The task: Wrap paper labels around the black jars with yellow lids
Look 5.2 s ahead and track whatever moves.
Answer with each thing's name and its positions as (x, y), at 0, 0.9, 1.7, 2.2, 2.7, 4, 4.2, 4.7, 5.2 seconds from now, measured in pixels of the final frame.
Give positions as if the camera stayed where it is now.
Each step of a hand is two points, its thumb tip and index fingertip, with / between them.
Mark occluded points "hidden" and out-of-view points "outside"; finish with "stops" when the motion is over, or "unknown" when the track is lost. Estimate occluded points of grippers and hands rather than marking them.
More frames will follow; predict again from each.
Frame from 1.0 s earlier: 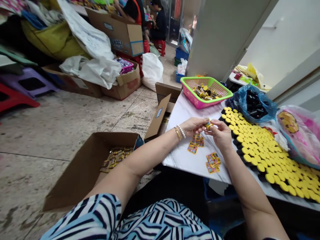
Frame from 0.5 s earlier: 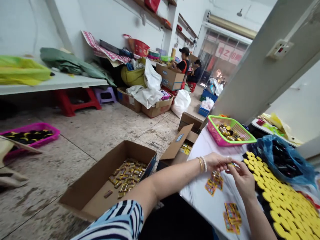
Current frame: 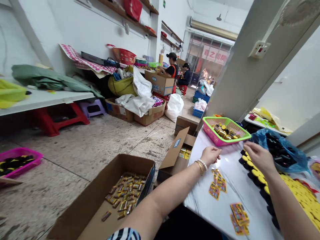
black jar with yellow lid: hidden (296, 229) (246, 163) (236, 156) hidden (229, 164) (227, 168) (226, 169) (229, 164)
yellow printed paper label: hidden hidden (220, 178) (217, 161) (219, 173) (226, 165) (226, 165) (225, 167) (228, 163)
left hand: (222, 150)/(221, 152) (225, 153)/(222, 156) (221, 177)/(220, 170) (219, 161)/(220, 158) (225, 176)/(220, 171) (227, 165)/(223, 164) (226, 163)/(223, 162) (230, 165)/(226, 162) (228, 153)/(223, 155)
right hand: (245, 147)/(245, 146) (289, 231)/(289, 225) (245, 162)/(246, 157) (235, 157)/(234, 149) (230, 163)/(230, 159) (232, 162)/(230, 160) (229, 163)/(225, 165) (224, 166)/(222, 167) (229, 161)/(227, 164)

